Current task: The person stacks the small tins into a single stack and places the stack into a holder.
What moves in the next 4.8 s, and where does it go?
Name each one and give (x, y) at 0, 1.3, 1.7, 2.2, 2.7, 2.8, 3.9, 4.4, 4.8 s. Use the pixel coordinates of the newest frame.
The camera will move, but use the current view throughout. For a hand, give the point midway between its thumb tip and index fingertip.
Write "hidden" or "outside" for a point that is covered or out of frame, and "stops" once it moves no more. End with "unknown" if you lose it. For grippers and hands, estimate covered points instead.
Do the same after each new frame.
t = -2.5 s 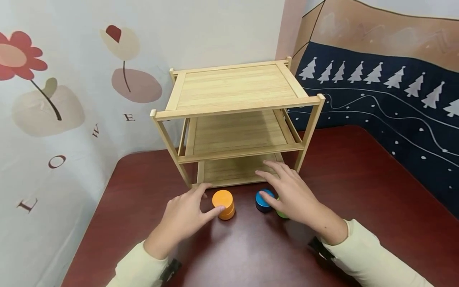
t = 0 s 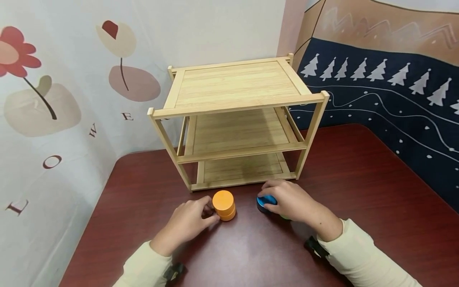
blue round tin: (266, 203) (262, 200) (261, 199) (260, 199) (260, 199) (260, 199) (259, 192) (255, 190) (254, 188)
right hand: (255, 203) (253, 204) (252, 204) (252, 204) (251, 205) (251, 205) (250, 199) (246, 197) (245, 196)

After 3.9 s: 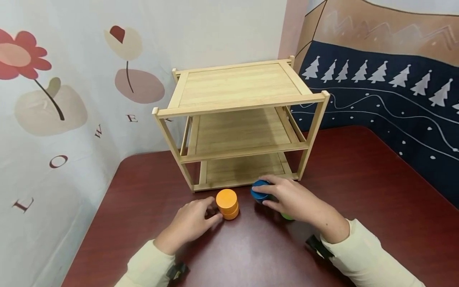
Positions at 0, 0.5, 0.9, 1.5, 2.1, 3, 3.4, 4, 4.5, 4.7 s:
blue round tin: (261, 191) (257, 190) (255, 187) (250, 187) (246, 187) (240, 186) (238, 187) (236, 188) (232, 189) (231, 188)
right hand: (252, 198) (248, 197) (247, 195) (241, 194) (236, 194) (231, 194) (229, 195) (226, 196) (222, 196) (221, 196)

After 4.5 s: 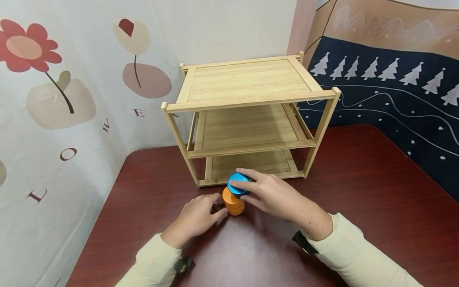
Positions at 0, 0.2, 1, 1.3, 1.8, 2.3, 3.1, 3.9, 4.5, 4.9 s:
right hand: (229, 192) (228, 192) (225, 195) (224, 195) (223, 194) (224, 192) (236, 188) (247, 189) (258, 191) (267, 192)

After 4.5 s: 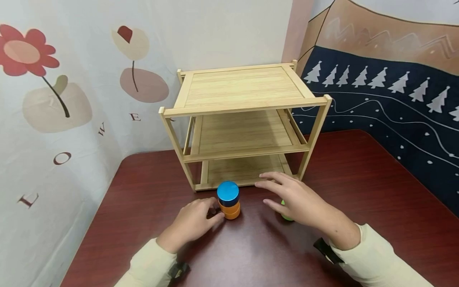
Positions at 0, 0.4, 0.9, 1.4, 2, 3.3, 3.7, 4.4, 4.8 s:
green round tin: (288, 210) (288, 210) (288, 210) (288, 210) (288, 210) (287, 203) stops
right hand: (253, 194) (263, 195) (269, 194) (273, 196) (274, 201) (275, 204) stops

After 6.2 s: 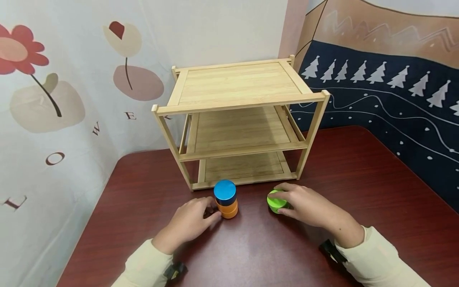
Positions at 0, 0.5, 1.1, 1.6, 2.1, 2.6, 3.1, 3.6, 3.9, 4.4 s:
green round tin: (277, 201) (275, 198) (266, 194) (263, 194) (259, 193) (255, 193) (251, 192) (245, 191) (241, 190) (237, 185)
right hand: (268, 205) (265, 204) (255, 200) (251, 201) (248, 200) (244, 201) (240, 200) (234, 199) (230, 199) (226, 193)

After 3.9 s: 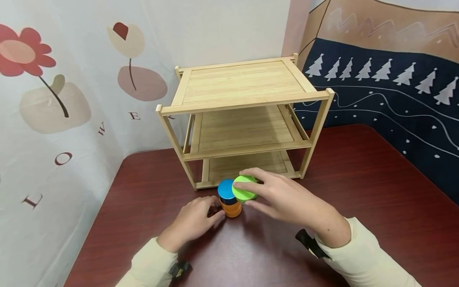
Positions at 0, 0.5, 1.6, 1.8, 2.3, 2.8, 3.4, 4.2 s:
green round tin: (245, 189) (240, 184) (230, 180) (228, 181) stops
right hand: (234, 197) (230, 192) (219, 188) (217, 188) (217, 190) (217, 189) (220, 183) (235, 170)

